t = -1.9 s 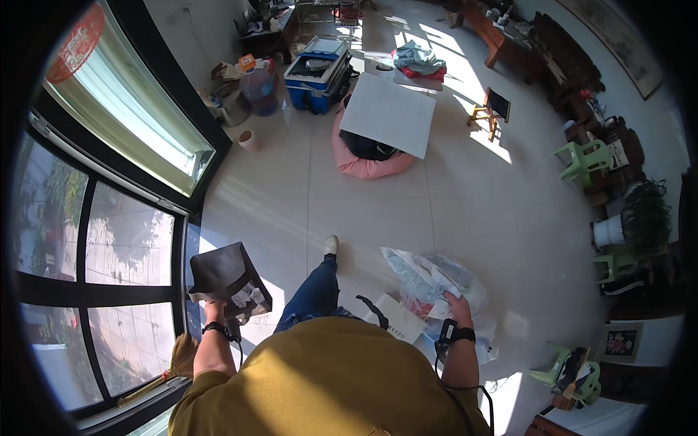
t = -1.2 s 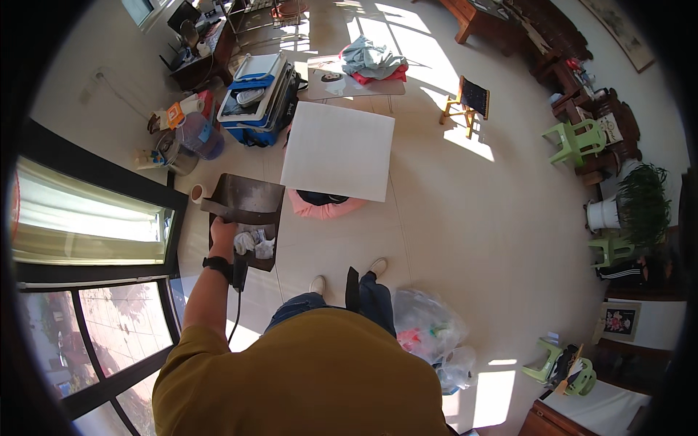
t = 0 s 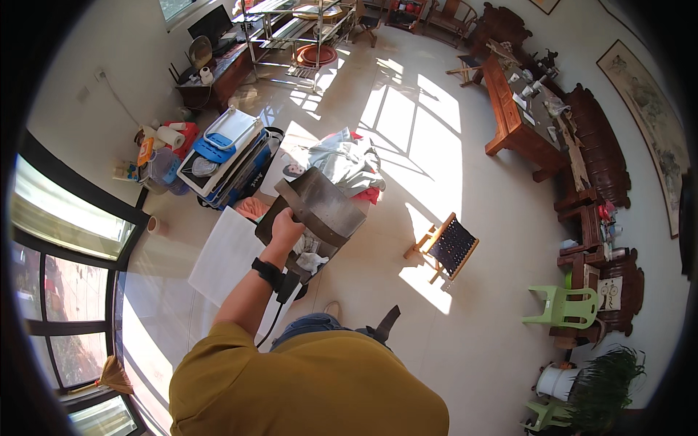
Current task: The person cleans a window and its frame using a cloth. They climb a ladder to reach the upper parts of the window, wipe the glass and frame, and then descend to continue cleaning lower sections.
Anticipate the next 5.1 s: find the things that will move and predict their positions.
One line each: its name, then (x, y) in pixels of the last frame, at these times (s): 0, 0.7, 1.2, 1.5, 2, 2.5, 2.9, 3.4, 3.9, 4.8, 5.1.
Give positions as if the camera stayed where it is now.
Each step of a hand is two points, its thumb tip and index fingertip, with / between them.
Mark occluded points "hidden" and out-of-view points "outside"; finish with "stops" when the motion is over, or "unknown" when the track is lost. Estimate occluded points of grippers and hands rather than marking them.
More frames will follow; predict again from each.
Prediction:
metal dustpan: (313, 221) (321, 145) (354, 101) (357, 78) (329, 67) (291, 75) (253, 73) (218, 90) (193, 107) stops
pale cleaning cloth: (440, 358) (522, 230) (487, 134) (499, 149) (473, 115) (369, 53) (325, 51) (302, 55) (286, 59) (289, 63) (293, 64)
left hand: (302, 225)/(299, 217) (313, 154)/(308, 149) (346, 104)/(340, 102) (348, 81)/(344, 78) (327, 70)/(323, 70) (291, 78)/(285, 77) (252, 75)/(246, 75) (210, 89)/(205, 92) (179, 105)/(180, 107) stops
right hand: (437, 389)/(430, 386) (536, 222)/(529, 222) (512, 134)/(509, 137) (512, 145)/(508, 149) (477, 107)/(473, 111) (372, 47)/(369, 52) (329, 44)/(325, 48) (302, 48)/(303, 56) (289, 56)/(288, 59) (289, 61)/(289, 65) (296, 62)/(295, 65)

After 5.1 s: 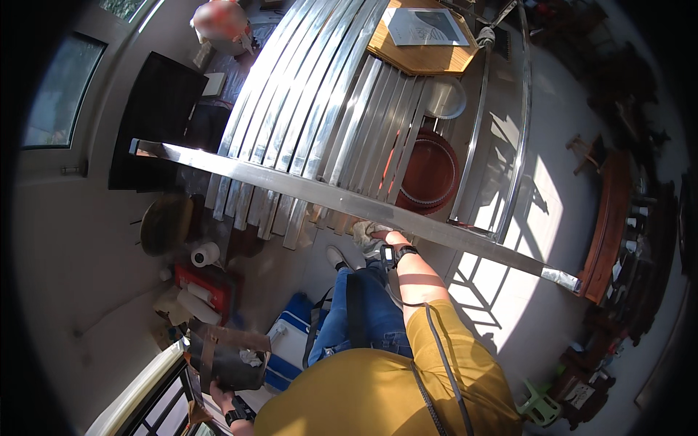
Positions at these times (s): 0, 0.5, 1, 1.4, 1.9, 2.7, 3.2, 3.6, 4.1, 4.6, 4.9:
metal dustpan: (229, 358) (230, 356) (222, 350) (216, 333) (224, 323) (177, 330) (144, 276) (122, 261) (111, 251) (107, 241) (97, 211)
pale cleaning cloth: (368, 233) (403, 256) (436, 260) (443, 257) (451, 275) (426, 287) (503, 312) (542, 399) (572, 105) (405, 91) (401, 106)
left hand: (216, 378)/(217, 373) (212, 375)/(216, 371) (199, 369)/(200, 366) (194, 352)/(192, 350) (206, 340)/(203, 341) (159, 359)/(155, 356) (128, 311)/(125, 302) (112, 290)/(110, 282) (103, 283)/(102, 275) (95, 280)/(95, 278) (78, 260)/(78, 258)
right hand: (372, 232)/(371, 231) (418, 244)/(416, 244) (450, 258)/(447, 259) (451, 256)/(449, 254) (464, 278)/(465, 275) (438, 296)/(440, 296) (529, 337)/(523, 323) outside/(582, 408) (628, 93)/(609, 70) (391, 123)/(396, 109) (388, 127)/(395, 116)

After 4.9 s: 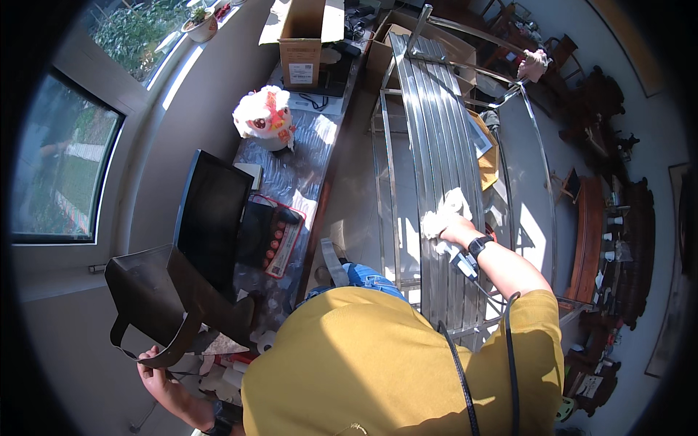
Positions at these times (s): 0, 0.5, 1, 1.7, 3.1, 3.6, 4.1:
metal dustpan: (172, 305) (173, 256) (175, 254) (160, 241) (165, 215) (176, 200) (177, 240)
pale cleaning cloth: (446, 215) (496, 130) (465, 74) (399, 60) (399, 77) (436, 91) (448, 91)
left hand: (152, 355)/(150, 353) (138, 304)/(138, 298) (142, 304)/(142, 301) (132, 284)/(126, 278) (127, 257)/(121, 253) (150, 248)/(145, 248) (168, 277)/(160, 278)
right hand: (439, 232)/(440, 222) (512, 132)/(504, 118) (467, 63)/(457, 49) (401, 62)/(403, 53) (399, 80)/(399, 77) (442, 83)/(448, 79) (442, 97)/(452, 95)

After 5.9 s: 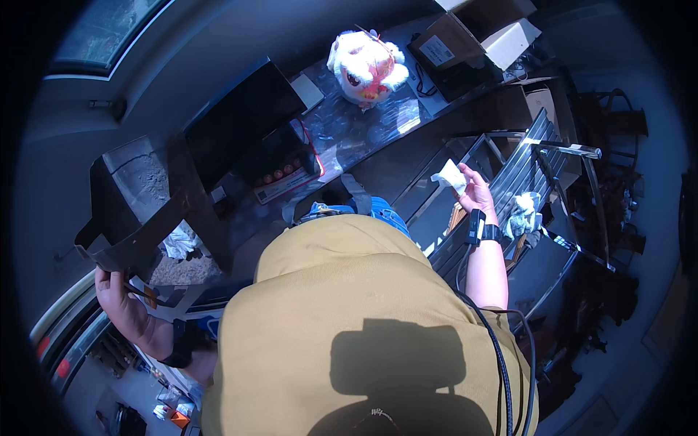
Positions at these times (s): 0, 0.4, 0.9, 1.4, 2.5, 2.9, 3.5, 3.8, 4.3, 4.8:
metal dustpan: (153, 213) (151, 220) (155, 232) (157, 231) (158, 155) (163, 201) (176, 207) (171, 197) (77, 206) (99, 196)
pale cleaning cloth: (525, 216) (525, 216) (525, 216) (525, 216) (527, 217) (522, 200) (515, 129) (454, 183) (464, 165) (479, 136)
white paper scrap: (449, 177) (374, 156) (302, 54) (339, 149) (344, 137) stops
left hand: (111, 263)/(110, 250) (122, 271)/(121, 264) (134, 275)/(132, 269) (122, 283)/(121, 277) (117, 208)/(118, 198) (116, 231)/(116, 224) (111, 260)/(113, 251) (126, 251)/(127, 246) (55, 260)/(58, 254) (62, 248)/(77, 228)
right hand: (472, 169)/(466, 166) (385, 150)/(379, 141) (312, 51)/(303, 44) (341, 137)/(336, 133) (503, 213)/(525, 213) (523, 197)/(531, 197) (499, 140)/(498, 140) (454, 187)/(452, 187) (449, 168)/(451, 169) (489, 124)/(476, 118)

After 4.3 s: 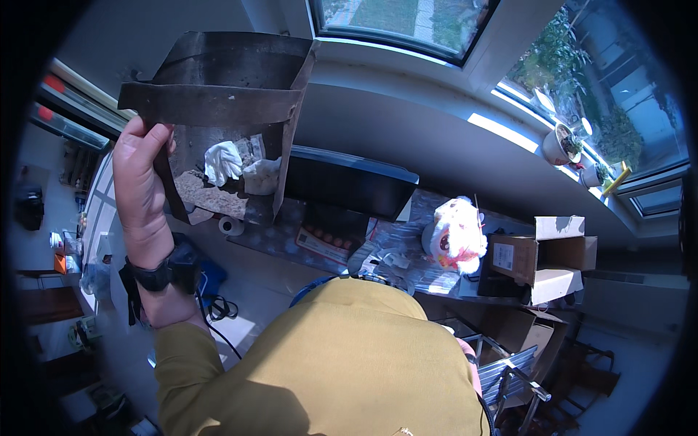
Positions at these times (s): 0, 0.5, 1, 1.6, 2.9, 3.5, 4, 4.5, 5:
metal dustpan: (227, 120) (243, 133) (238, 181) (224, 133) (265, 132) (230, 127) (199, 192) (203, 200) (225, 207)
pale cleaning cloth: (454, 348) (481, 340) (545, 208) (507, 127) (478, 85) (417, 89) stops
roll of dark tape: (296, 68) (296, 68) (296, 68) (296, 68) (296, 68) (296, 68) (298, 72) (334, 64) (413, 80)
left hand: (162, 120)/(168, 118) (170, 114)/(197, 121) (159, 185)/(177, 191) (118, 152)/(135, 161) (247, 81)/(238, 100) (204, 112)/(199, 128) (171, 211)/(175, 209) (176, 223)/(178, 219) (183, 216)/(186, 223)
right hand: (440, 340)/(440, 341) (496, 340)/(491, 330) (582, 217)/(570, 204) (515, 117)/(514, 116) (483, 90)/(486, 82) (365, 76)/(359, 66) (307, 76)/(305, 72) (344, 74)/(344, 68) (420, 86)/(418, 92)

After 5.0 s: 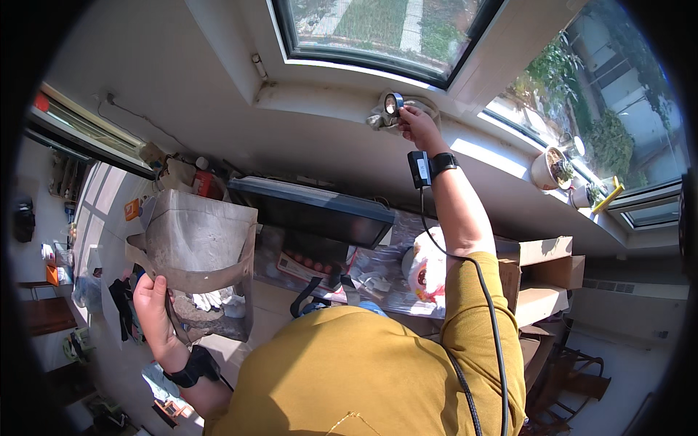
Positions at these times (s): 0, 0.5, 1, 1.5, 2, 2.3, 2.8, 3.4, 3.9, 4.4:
metal dustpan: (199, 262) (191, 287) (190, 296) (190, 293) (191, 296) (191, 297) (191, 300) (201, 298) (202, 315) (214, 314)
roll of dark tape: (393, 105) (402, 109) (412, 109) (400, 112) (400, 110) (398, 111) (400, 99) (408, 111) (427, 104) (447, 103)
left hand: (160, 274)/(164, 278) (150, 298)/(158, 303) (150, 306)/(157, 314) (150, 304)/(157, 312) (151, 307)/(157, 315) (150, 310)/(156, 318) (151, 314)/(156, 324) (152, 323)/(162, 321) (153, 328)/(170, 336) (174, 327)/(193, 330)
right hand: (400, 110)/(398, 116) (408, 110)/(421, 107) (414, 114)/(424, 105) (394, 121)/(410, 112) (413, 117)/(417, 110) (398, 118)/(402, 112) (398, 104)/(401, 103) (411, 119)/(411, 115) (430, 109)/(430, 105) (450, 108)/(451, 104)

